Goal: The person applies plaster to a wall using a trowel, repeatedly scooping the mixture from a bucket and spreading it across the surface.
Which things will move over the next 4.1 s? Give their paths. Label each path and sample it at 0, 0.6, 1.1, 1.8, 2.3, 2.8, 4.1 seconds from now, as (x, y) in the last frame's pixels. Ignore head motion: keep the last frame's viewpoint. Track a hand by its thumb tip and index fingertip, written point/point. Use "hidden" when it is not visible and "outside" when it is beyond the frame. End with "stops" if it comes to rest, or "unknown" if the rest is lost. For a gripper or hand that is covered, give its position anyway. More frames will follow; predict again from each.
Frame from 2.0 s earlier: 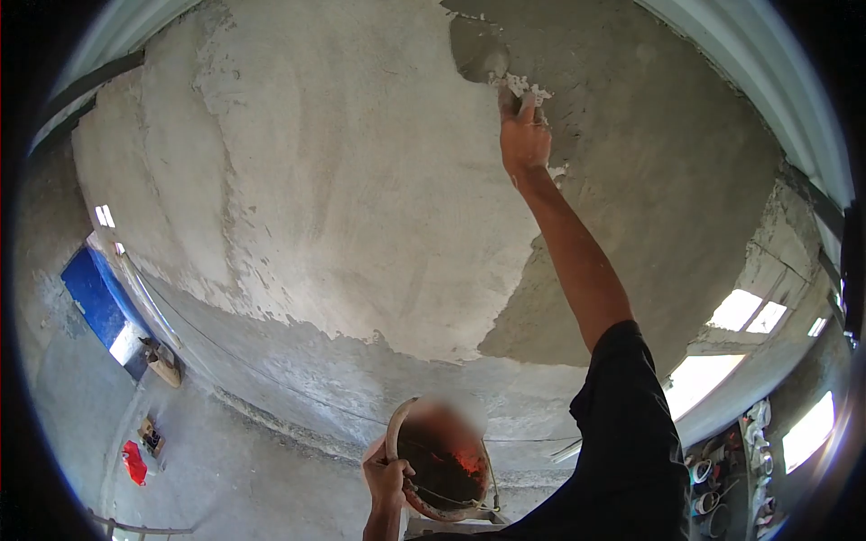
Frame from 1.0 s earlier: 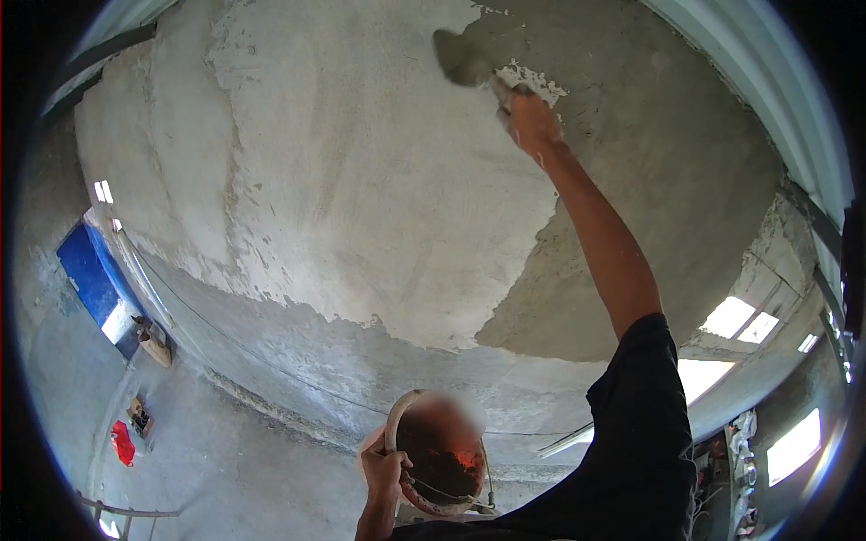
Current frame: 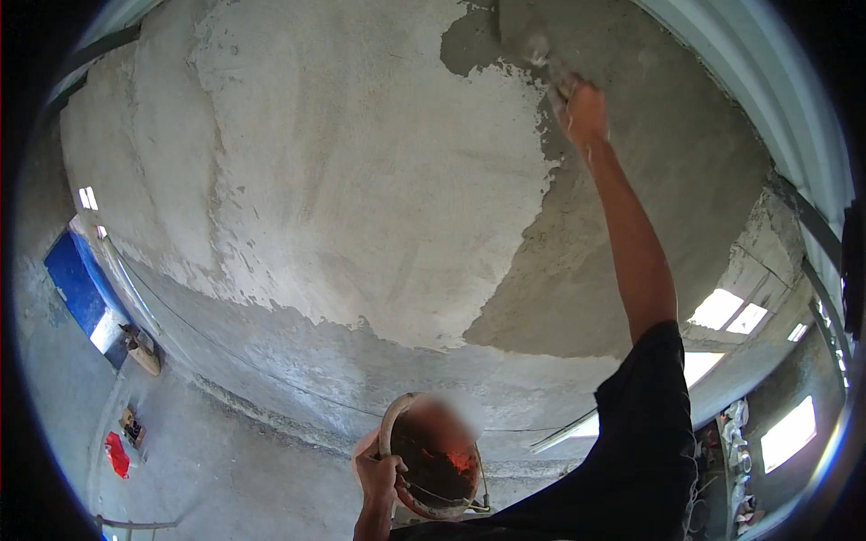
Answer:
pointed metal trowel: (530, 41) (503, 32) (478, 65) (488, 35) (444, 107) (462, 47) (487, 162)
right hand: (549, 93)/(550, 71) (532, 83)/(528, 57) (521, 111)/(519, 96) (525, 87)/(516, 61) (491, 129)/(478, 111) (504, 86)/(495, 66) (521, 203)/(514, 177)

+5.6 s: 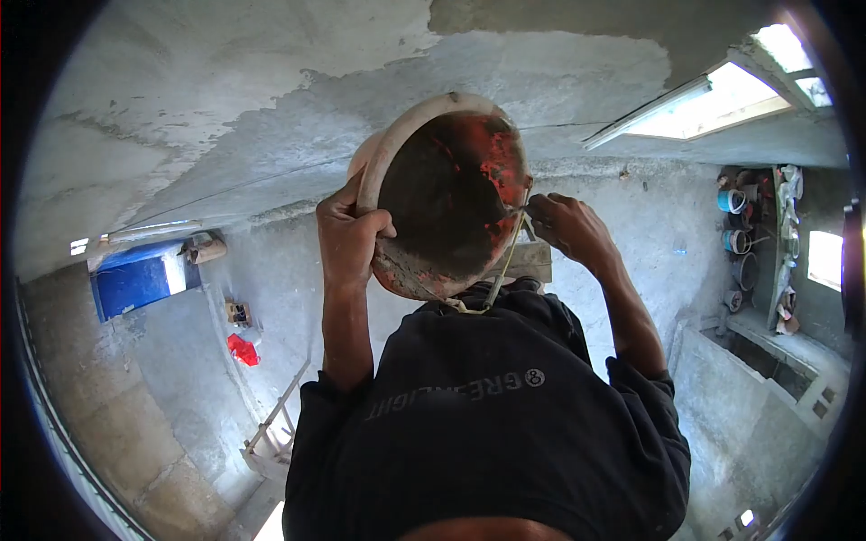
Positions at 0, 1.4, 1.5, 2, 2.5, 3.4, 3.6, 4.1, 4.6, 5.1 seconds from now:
pointed metal trowel: (506, 210) (461, 182) (459, 135) hidden hidden hidden hidden hidden hidden hidden
orange plaster bucket: (444, 197) (412, 182) (409, 183) (399, 214) (407, 205) (411, 210) (412, 213) stops
left hand: (381, 220)/(380, 167) (344, 214)/(338, 180) (352, 214)/(346, 183) (364, 235)/(358, 209) (371, 232)/(366, 205) (373, 234)/(369, 205) stops
right hand: (540, 225)/(537, 208) (511, 221)/(506, 195) (514, 183)/(503, 156) unknown

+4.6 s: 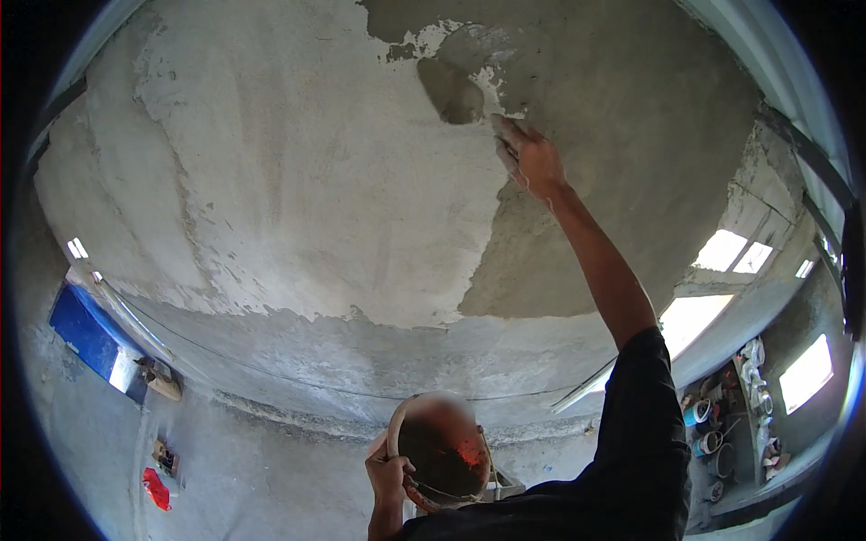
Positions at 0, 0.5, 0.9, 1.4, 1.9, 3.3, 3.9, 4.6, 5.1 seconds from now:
pointed metal trowel: (460, 99) (437, 92) (459, 64) (467, 50) (453, 41) (427, 138) (483, 134) (482, 309) (537, 466)
orange plaster bucket: (438, 452) (436, 452) (436, 453) (436, 454) (433, 455) (434, 454) (435, 456) (435, 450) (479, 451)
left hand: (406, 461)/(403, 436) (404, 462)/(400, 436) (405, 463)/(400, 437) (406, 463)/(401, 437) (403, 462)/(401, 440) (404, 465)/(403, 442) (405, 466)/(402, 441) (402, 460)/(399, 435) (447, 448)/(451, 432)
right hand: (501, 140)/(498, 114) (477, 129)/(470, 105) (485, 119)/(484, 96) (490, 104)/(491, 82) (478, 96)/(479, 72) (466, 168)/(460, 144) (517, 176)/(513, 154) (509, 345)/(510, 332) (526, 484)/(527, 489)

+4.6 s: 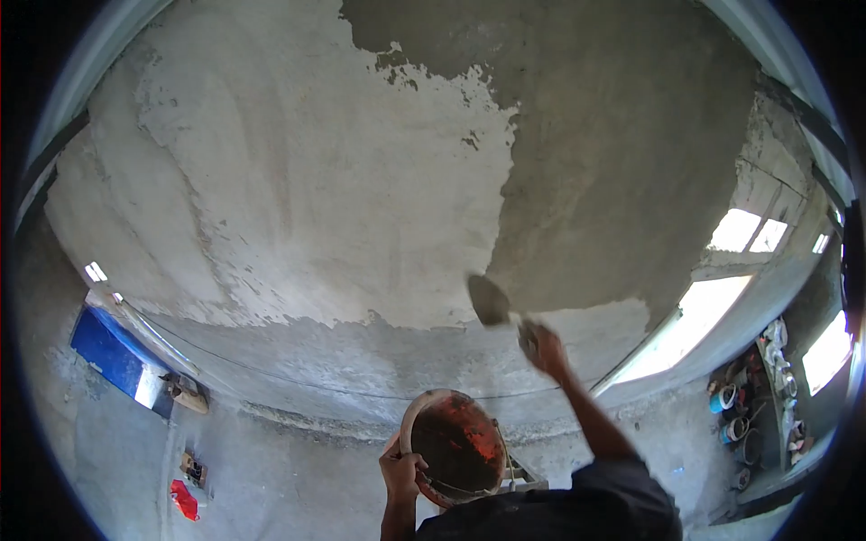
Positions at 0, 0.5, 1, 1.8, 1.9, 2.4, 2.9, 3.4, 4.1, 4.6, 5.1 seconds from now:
pointed metal trowel: (494, 306) (558, 461) (571, 406) (567, 383) (561, 389) (533, 432) (537, 432) (481, 462) (445, 462) (443, 457) (511, 263)
orange plaster bucket: (452, 448) (498, 448) (499, 434) (507, 403) (503, 410) (487, 411) (419, 399) (416, 453) (453, 443) (450, 436) (440, 412)
left hand: (419, 458)/(417, 434) (466, 446)/(469, 430) (450, 430)/(450, 415) (443, 433)/(473, 441) (453, 429)/(470, 438) (455, 431)/(442, 427) (385, 398)/(370, 394) (377, 428)/(359, 429) (415, 414)/(403, 411) (409, 403)/(388, 404) (403, 403)/(390, 415)
right hand: (523, 340)/(524, 327) (547, 479)/(548, 484) (558, 434)/(548, 433) (530, 421)/(536, 416) (523, 429)/(531, 422) (516, 443)/(517, 450) (541, 465)/(551, 449) (521, 471)/(518, 456) (474, 454)/(472, 446) (492, 465)/(483, 453) (546, 313)/(538, 294)

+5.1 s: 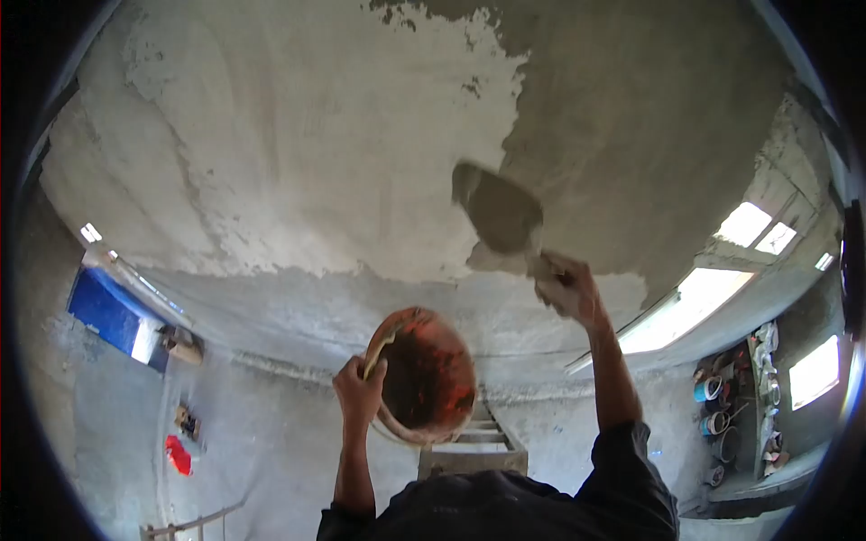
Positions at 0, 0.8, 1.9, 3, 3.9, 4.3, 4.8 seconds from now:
pointed metal trowel: (507, 222) (500, 75) (528, 42) (521, 34) (545, 75) (536, 123) (558, 96)
orange plaster bucket: (421, 375) (424, 405) (427, 415) (429, 415) (428, 412) (427, 387) (431, 387)
left hand: (383, 362)/(370, 374) (388, 395)/(375, 406) (395, 404)/(382, 413) (397, 406)/(383, 413) (395, 401)/(382, 411) (390, 382)/(375, 396) (395, 379)/(379, 394)
right hand: (541, 280)/(534, 258) (536, 142)/(534, 118) (567, 110)/(564, 82) (553, 90)/(559, 66) (574, 133)/(575, 108) (571, 169)/(568, 149) (579, 153)/(584, 132)

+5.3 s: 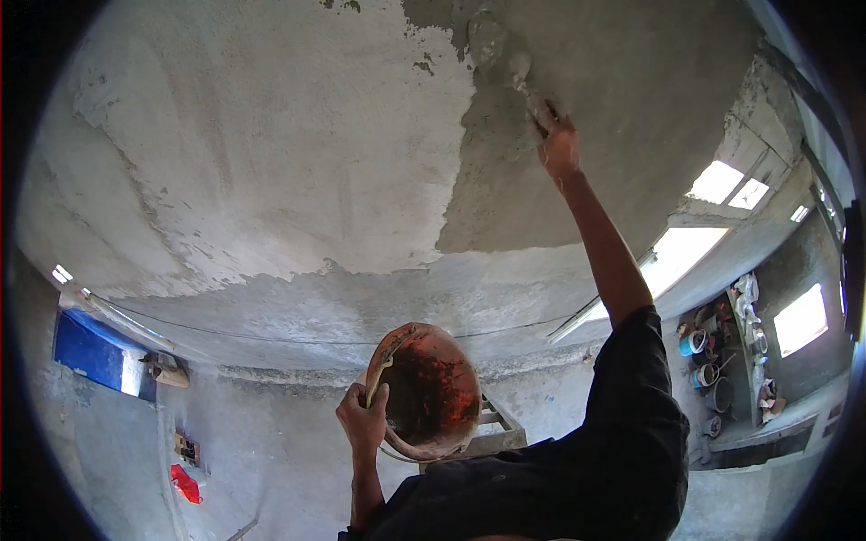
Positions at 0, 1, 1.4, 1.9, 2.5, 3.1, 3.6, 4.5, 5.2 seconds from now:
pointed metal trowel: (507, 61) (511, 43) (484, 64) (477, 67) (502, 80) (517, 358) (447, 398) (447, 409) (431, 409)
orange plaster bucket: (424, 391) (426, 394) (426, 395) (427, 399) (428, 399) (430, 391) (438, 402) (456, 394) (476, 398)
left hand: (384, 388)/(371, 402) (389, 388)/(374, 402) (388, 389)/(375, 403) (391, 392)/(376, 405) (394, 390)/(379, 404) (392, 384)/(373, 401) (405, 381)/(388, 381) (416, 370)/(392, 379) (441, 368)/(416, 376)
right hand: (534, 127)/(531, 101) (543, 106)/(541, 84) (515, 126)/(518, 97) (515, 123)/(515, 99) (530, 139)/(534, 117) (551, 382)/(552, 369) (495, 407)/(492, 400) (490, 423)/(481, 416) (476, 423)/(470, 407)

